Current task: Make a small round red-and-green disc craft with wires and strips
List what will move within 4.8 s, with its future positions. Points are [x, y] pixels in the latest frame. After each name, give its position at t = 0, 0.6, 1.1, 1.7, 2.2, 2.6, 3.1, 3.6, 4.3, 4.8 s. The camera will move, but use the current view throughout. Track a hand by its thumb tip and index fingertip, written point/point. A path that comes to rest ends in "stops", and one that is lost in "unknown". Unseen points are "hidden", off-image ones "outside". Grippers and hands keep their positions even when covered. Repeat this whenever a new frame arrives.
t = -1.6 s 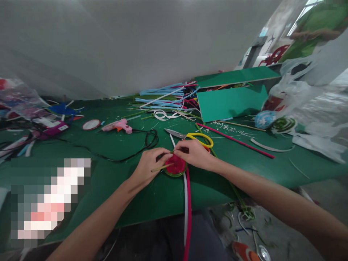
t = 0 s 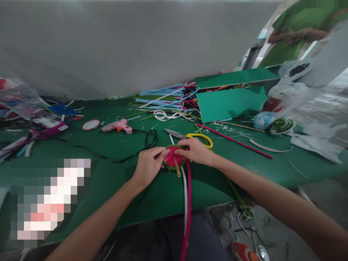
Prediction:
red-and-green disc craft on a wooden stick: [174, 159] [173, 166] [176, 171] [175, 174] [174, 161] [174, 162] [174, 163] [174, 163] [172, 152] [172, 149]
left hand: [169, 150]/[169, 159] [170, 153]/[171, 154] [172, 157]/[175, 160] [173, 158]/[174, 162] [166, 149]/[170, 154] [171, 152]/[171, 154] [170, 152]/[169, 155] [171, 152]/[170, 156] [164, 146]/[168, 145] [167, 149]/[165, 162]
right hand: [175, 150]/[180, 155] [175, 153]/[174, 154] [176, 154]/[175, 156] [180, 160]/[177, 165] [176, 152]/[180, 155] [177, 152]/[178, 155] [175, 152]/[178, 155] [175, 152]/[178, 155] [175, 148]/[182, 154] [176, 144]/[182, 152]

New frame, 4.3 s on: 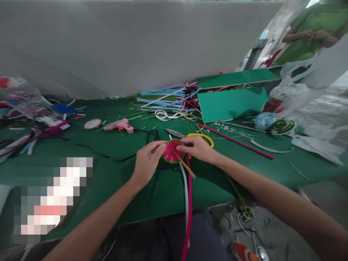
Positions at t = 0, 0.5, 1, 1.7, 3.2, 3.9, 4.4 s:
red-and-green disc craft on a wooden stick: [173, 152] [174, 148] [172, 143] [173, 144] [156, 143] [161, 146] [162, 146]
left hand: [166, 145]/[169, 144] [168, 148]/[166, 161] [169, 148]/[170, 150] [171, 150]/[173, 151] [170, 146]/[166, 150] [175, 149]/[168, 159] [176, 150]/[171, 155]
right hand: [176, 147]/[183, 154] [177, 143]/[183, 151] [176, 145]/[176, 148] [172, 150]/[173, 150] [173, 167]/[176, 172] [172, 155]/[172, 162] [173, 150]/[180, 158]

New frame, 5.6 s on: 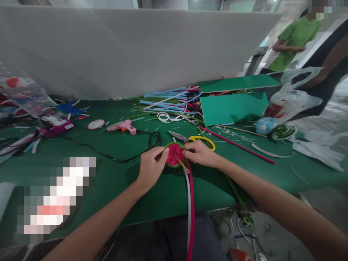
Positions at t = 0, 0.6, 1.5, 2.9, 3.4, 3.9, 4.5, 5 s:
red-and-green disc craft on a wooden stick: [175, 155] [176, 159] [176, 138] [177, 152] [177, 152] [178, 154] [176, 156] [173, 155]
left hand: [168, 149]/[167, 160] [171, 151]/[174, 154] [181, 157]/[184, 151] [170, 152]/[171, 163] [171, 153]/[170, 163] [170, 154]/[171, 163] [175, 160]/[173, 156] [170, 160]/[171, 158]
right hand: [183, 153]/[193, 159] [182, 152]/[187, 157] [189, 140]/[184, 140] [166, 142]/[155, 142] [161, 136]/[152, 142] [157, 136]/[149, 139] [183, 175]/[179, 135] [173, 168]/[165, 143]

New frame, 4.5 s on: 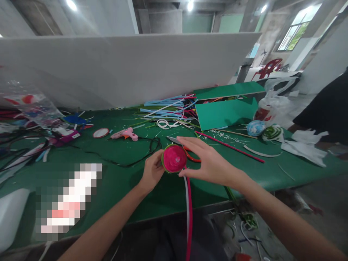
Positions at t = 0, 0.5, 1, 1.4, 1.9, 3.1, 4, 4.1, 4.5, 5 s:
red-and-green disc craft on a wooden stick: [174, 159] [171, 158] [173, 156] [171, 157] [170, 159] [168, 159] [161, 136] [163, 137] [183, 151] [179, 151]
scissors with yellow and orange handles: [185, 148] [185, 148] [185, 148] [185, 148] [185, 148] [185, 148] [186, 142] [188, 142] [195, 148] [195, 148]
left hand: [173, 162]/[172, 159] [169, 162]/[170, 161] [174, 161]/[172, 159] [176, 162]/[172, 154] [176, 163]/[172, 157] [176, 166]/[171, 159] [163, 148]/[166, 146] [164, 149]/[168, 147] [176, 158]/[180, 158] [175, 158]/[179, 156]
right hand: [180, 174]/[176, 140] [172, 169]/[164, 147] [188, 139]/[180, 129] [182, 159]/[185, 161] [182, 161]/[184, 161] [173, 174]/[175, 172] [193, 148]/[191, 139] [194, 147]/[192, 140] [183, 136]/[176, 142] [180, 141]/[170, 139]

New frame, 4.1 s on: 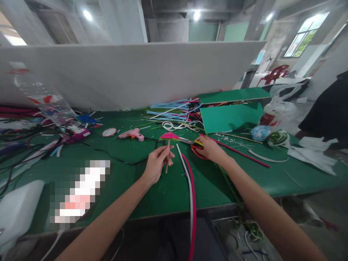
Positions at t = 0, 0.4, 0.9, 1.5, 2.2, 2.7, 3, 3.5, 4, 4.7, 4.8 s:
red-and-green disc craft on a wooden stick: [170, 137] [188, 151] [184, 152] [184, 152] [177, 143] [172, 139] [170, 140] [171, 140] [167, 139] stops
scissors with yellow and orange handles: [192, 144] [201, 147] [201, 147] [201, 147] [201, 147] [197, 143] [199, 143] [210, 133] [193, 145] stops
left hand: [170, 148]/[173, 147] [182, 158]/[185, 158] [180, 158]/[184, 156] [181, 160]/[184, 158] [175, 151]/[177, 153] [170, 147]/[174, 150] [170, 147]/[172, 149] [173, 149]/[171, 150] [169, 148]/[167, 150] [173, 148]/[170, 152] [173, 148]/[171, 152]
right hand: [198, 149]/[197, 142] [188, 137]/[181, 142] [186, 141]/[176, 139] [183, 142]/[173, 143] [200, 136]/[201, 139] [199, 146]/[201, 140] [202, 140]/[202, 135] [198, 135]/[199, 126] [187, 148]/[192, 132] [186, 148]/[189, 133] [186, 148]/[189, 133]

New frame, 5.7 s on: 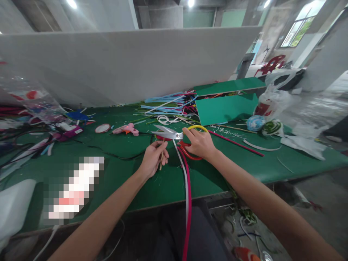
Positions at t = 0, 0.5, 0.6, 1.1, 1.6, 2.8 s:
red-and-green disc craft on a wooden stick: [164, 138] [153, 130] [152, 129] [161, 135] [168, 138] [170, 139]
scissors with yellow and orange handles: [182, 137] [191, 134] [191, 136] [192, 152] stops
left hand: [168, 142]/[165, 146] [158, 137]/[156, 138] [157, 137]/[155, 135] [165, 143]/[161, 144] [170, 148]/[167, 147] [170, 148]/[168, 150]
right hand: [181, 142]/[182, 129] [185, 140]/[182, 133] [194, 140]/[183, 144] [198, 159]/[186, 160] [193, 162]/[185, 160] [190, 164]/[182, 159]

